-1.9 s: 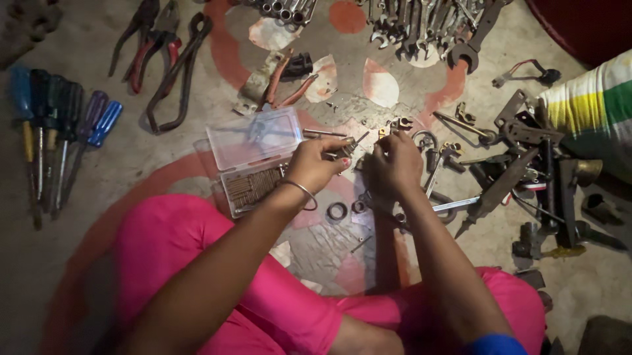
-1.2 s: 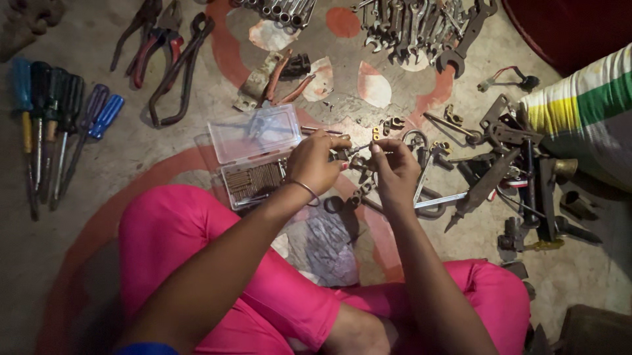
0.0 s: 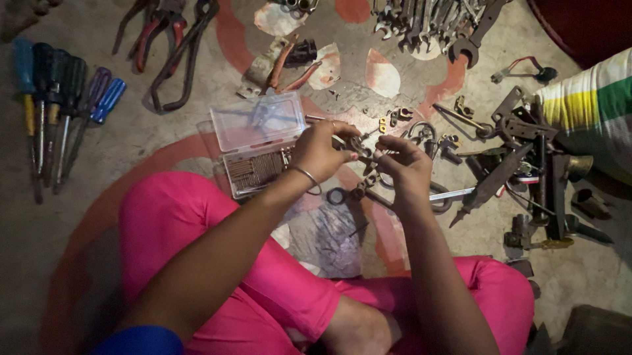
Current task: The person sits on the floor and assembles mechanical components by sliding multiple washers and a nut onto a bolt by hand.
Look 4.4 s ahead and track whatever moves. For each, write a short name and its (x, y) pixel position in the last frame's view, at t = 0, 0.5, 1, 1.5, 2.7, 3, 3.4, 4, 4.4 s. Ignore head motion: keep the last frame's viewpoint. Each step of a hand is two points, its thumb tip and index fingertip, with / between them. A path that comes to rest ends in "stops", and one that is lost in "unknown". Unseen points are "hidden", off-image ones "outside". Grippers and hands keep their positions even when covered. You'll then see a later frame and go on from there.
long metal bolt with stacked washers: (355, 147) (350, 136) (355, 148) (356, 154) stops
small metal nut: hidden hidden (379, 142) (376, 154) stops
left hand: (357, 158)/(358, 136) (346, 154)/(348, 132) (348, 163)/(352, 140) (348, 165)/(356, 146) (350, 169)/(360, 151) stops
right hand: (376, 154)/(381, 140) (342, 170)/(342, 155) (378, 150)/(382, 141) (379, 157)/(383, 149) stops

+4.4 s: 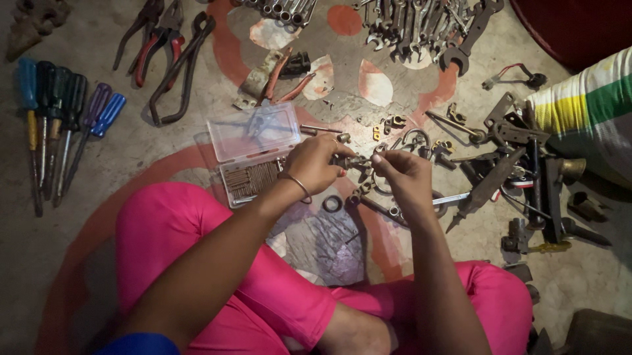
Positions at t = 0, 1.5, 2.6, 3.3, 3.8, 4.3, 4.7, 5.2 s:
long metal bolt with stacked washers: (352, 161) (350, 166) (363, 180) (363, 175) (363, 176) (360, 178) stops
small metal nut: (372, 160) (366, 166) (376, 182) (377, 176) (379, 180) (378, 180) (376, 182) (372, 184)
left hand: (345, 174)/(353, 155) (344, 176)/(355, 161) (349, 190)/(364, 176) (350, 181)/(365, 169) (353, 185)/(366, 170) (353, 191)/(366, 172) (351, 188)/(366, 173) (352, 192)/(366, 178)
right hand: (374, 161)/(375, 155) (368, 166)/(375, 168) (379, 186)/(388, 176) (381, 177)/(388, 170) (376, 187)/(386, 176) (381, 182)/(382, 183) (377, 187)/(385, 177) (377, 186)/(380, 183)

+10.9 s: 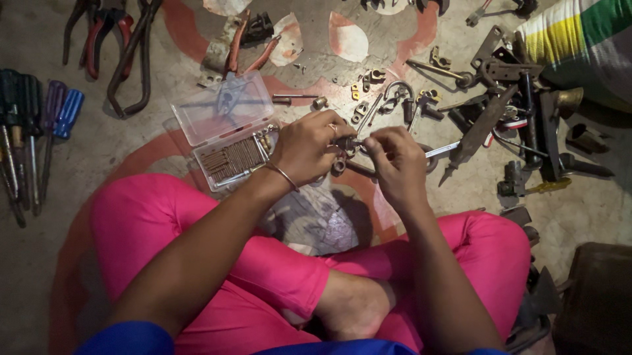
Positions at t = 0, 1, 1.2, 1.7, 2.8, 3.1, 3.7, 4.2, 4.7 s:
right hand: (365, 145)/(372, 138) (369, 142)/(375, 136) (368, 144)/(374, 138) (369, 139)/(371, 142) (369, 148)/(371, 148) (369, 148)/(362, 158) (365, 152)/(366, 144) stops

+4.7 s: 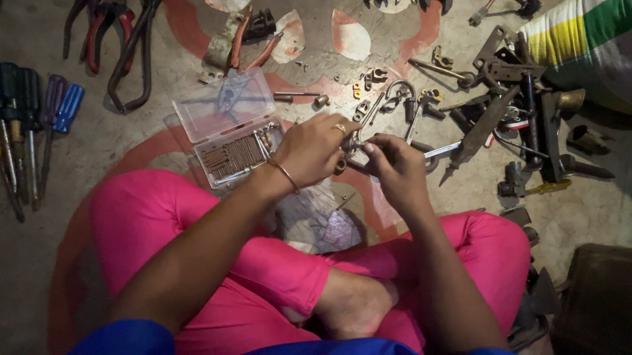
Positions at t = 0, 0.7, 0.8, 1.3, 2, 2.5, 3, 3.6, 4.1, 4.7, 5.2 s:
left hand: (342, 153)/(359, 127) (346, 155)/(354, 136) (346, 157)/(351, 142) (341, 159)/(352, 142) (348, 152)/(341, 166) (349, 160)/(346, 169) (344, 163)/(344, 146) (346, 149)/(344, 163) (351, 155)/(356, 160) (355, 162)/(362, 148) (354, 162)/(363, 149)
right hand: (369, 148)/(369, 146) (365, 151)/(366, 149) (363, 153)/(365, 145) (358, 154)/(354, 158) (363, 159)/(366, 143) (357, 158)/(362, 156) (364, 152)/(359, 161) (363, 163)/(366, 151) (363, 163)/(368, 149) (364, 161)/(373, 150) (367, 158)/(374, 148)

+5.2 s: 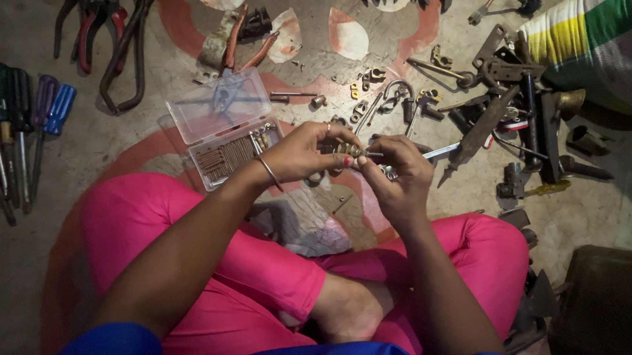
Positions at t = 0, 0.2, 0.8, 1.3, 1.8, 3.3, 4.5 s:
long metal bolt with stacked washers: (354, 151) (353, 148) (355, 148) (356, 145) (314, 89) (328, 95) (352, 129)
small metal washer: hidden hidden hidden hidden hidden (346, 82) (368, 126)
left hand: (351, 163)/(360, 150) (352, 160)/(359, 147) (350, 158)/(357, 148) (348, 155)/(350, 147) (316, 99)/(319, 98) (319, 102)/(327, 93) (342, 132)/(353, 124)
right hand: (363, 159)/(370, 149) (362, 159)/(369, 148) (366, 157)/(370, 146) (362, 155)/(368, 138) (360, 143)/(370, 124) (354, 84)/(351, 82) (374, 130)/(375, 123)

